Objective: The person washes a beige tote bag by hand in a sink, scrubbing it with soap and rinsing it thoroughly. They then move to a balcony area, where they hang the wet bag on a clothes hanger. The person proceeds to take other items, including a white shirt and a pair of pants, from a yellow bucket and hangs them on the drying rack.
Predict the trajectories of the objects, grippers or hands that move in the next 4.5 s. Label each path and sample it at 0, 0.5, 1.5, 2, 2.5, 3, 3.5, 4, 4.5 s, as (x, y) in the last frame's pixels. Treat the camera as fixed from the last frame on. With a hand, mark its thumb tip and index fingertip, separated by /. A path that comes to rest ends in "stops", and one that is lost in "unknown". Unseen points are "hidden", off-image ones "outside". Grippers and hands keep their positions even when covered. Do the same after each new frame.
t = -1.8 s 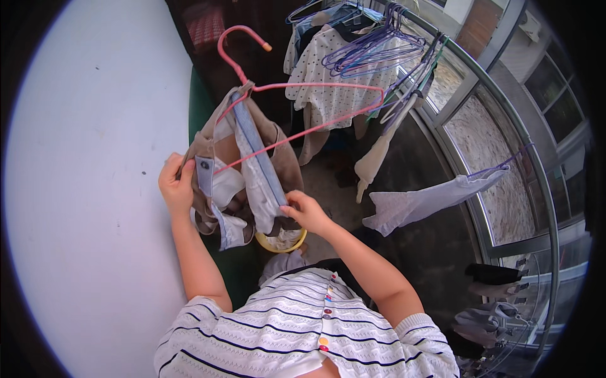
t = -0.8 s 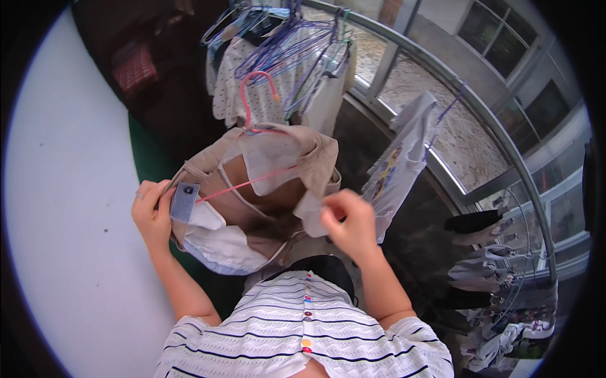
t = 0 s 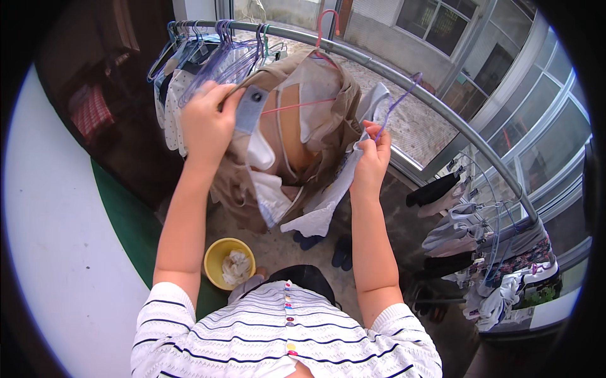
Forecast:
khaki pants: (287, 142) (326, 147) (333, 146) stops
pink hanger: (320, 45) (344, 74) hidden hidden hidden hidden hidden hidden hidden
gray sleeveless shirt: (339, 180) (346, 196) hidden hidden hidden hidden hidden hidden hidden
purple hanger: (392, 108) (408, 118) hidden hidden hidden hidden hidden hidden hidden
white drawstring pants: (235, 267) (235, 267) (235, 267) (235, 261) (233, 265) (238, 267) (216, 253) (195, 264) (201, 286)
left hand: (241, 92)/(236, 88) (296, 137)/(288, 134) (244, 272)/(245, 270) (235, 268)/(244, 269) (228, 274)/(221, 274) (216, 280)/(216, 281) (207, 267)/(204, 264) (182, 277)/(177, 274) (161, 285)/(162, 281)
right hand: (365, 142)/(370, 131) (374, 153)/(383, 138) (258, 265)/(252, 261) (244, 258)/(242, 258) (245, 241)/(250, 245) (264, 226)/(260, 226) (227, 222)/(234, 208) (224, 229)/(224, 234) (233, 255)/(237, 254)

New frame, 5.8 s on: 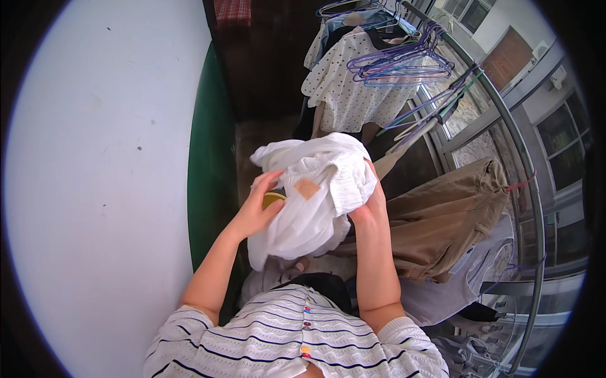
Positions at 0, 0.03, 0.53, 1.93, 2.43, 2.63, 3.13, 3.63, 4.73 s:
white drawstring pants: (311, 194) (311, 193) (307, 195) (303, 187) (313, 177) (321, 192) (308, 179) (297, 172) (323, 174)
left hand: (287, 209)/(281, 176) (287, 207)/(281, 174) (270, 151)/(282, 149) (299, 134)/(307, 126) (328, 130)/(332, 113) (331, 167)/(341, 144) (304, 139)/(302, 127) (266, 96)/(274, 84) (307, 107)/(312, 95)
right hand: (363, 156)/(349, 146) (364, 156)/(349, 146) (373, 177)/(361, 173) (311, 207)/(312, 204) (313, 211)/(317, 202) (342, 194)/(335, 185) (325, 188)/(323, 186) (327, 219)/(336, 215) (381, 198)/(385, 191)

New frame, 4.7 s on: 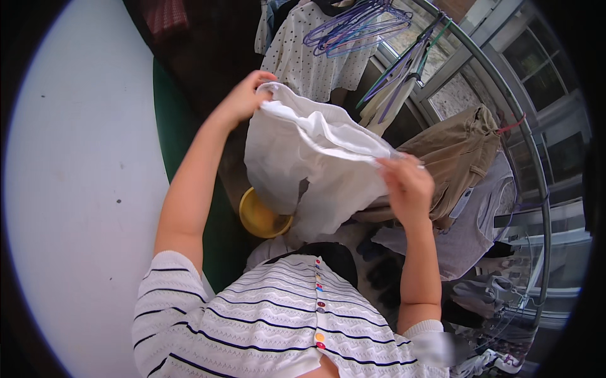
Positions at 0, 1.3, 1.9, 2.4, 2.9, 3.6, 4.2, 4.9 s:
white drawstring pants: (312, 161) (331, 163) (349, 139) (322, 169) (305, 158) (303, 145) (301, 139) (305, 102)
purple hanger: hidden hidden hidden hidden (417, 51) (374, 28) (384, 32) (398, 40)
left hand: (273, 95)/(274, 80) (279, 120)/(288, 99) (273, 76)/(265, 68) (272, 132)/(273, 122) (298, 131)/(299, 120) (291, 129)/(291, 119) (286, 126)/(288, 118) (346, 30)/(347, 34)
right hand: (379, 171)/(382, 164) (407, 185)/(418, 173) (414, 153)/(428, 148) (389, 196)/(393, 187) (386, 73)/(408, 66) (349, 35)/(369, 33) (380, 38)/(374, 43) (389, 42)/(388, 42)

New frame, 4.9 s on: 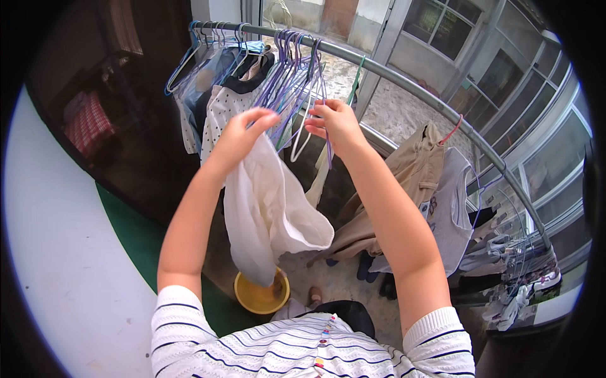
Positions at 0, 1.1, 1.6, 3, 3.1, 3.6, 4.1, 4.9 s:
white drawstring pants: (267, 208) (276, 174) (263, 190) (282, 181) (284, 180) (275, 184) (262, 223) (345, 286)
purple hanger: (324, 99) (324, 95) (322, 94) (333, 95) (337, 93) (361, 153) (342, 215) (382, 248)
left hand: (276, 120)/(276, 119) (297, 116)/(285, 117) (287, 106)/(273, 110) (298, 106)/(288, 108) (302, 110)/(290, 110) (300, 131)/(278, 112) (254, 188)/(248, 172) (294, 280)/(290, 253)
right hand: (316, 107)/(314, 105) (315, 109)/(314, 108) (321, 103)/(318, 104) (335, 112)/(329, 108) (339, 108)/(332, 105) (363, 182)/(362, 175) (362, 209)/(346, 211) (414, 260)/(402, 264)

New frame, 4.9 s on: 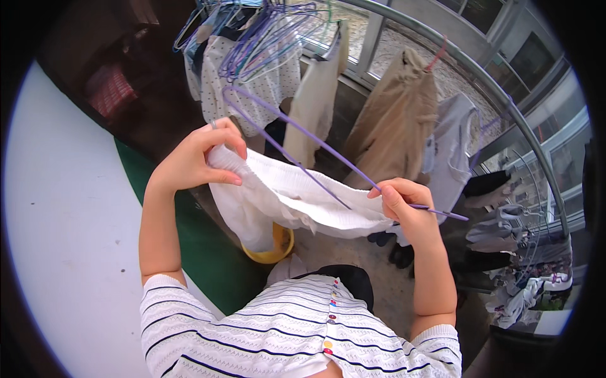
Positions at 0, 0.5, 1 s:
white drawstring pants: (294, 203) (391, 252) (431, 279)
purple hanger: (346, 170) (419, 245) (450, 269)
left hand: (241, 189)/(239, 159) (338, 214)/(336, 197) (388, 250)/(404, 237)
right hand: (384, 190)/(373, 196) (440, 258)/(436, 264) (456, 273)/(453, 274)

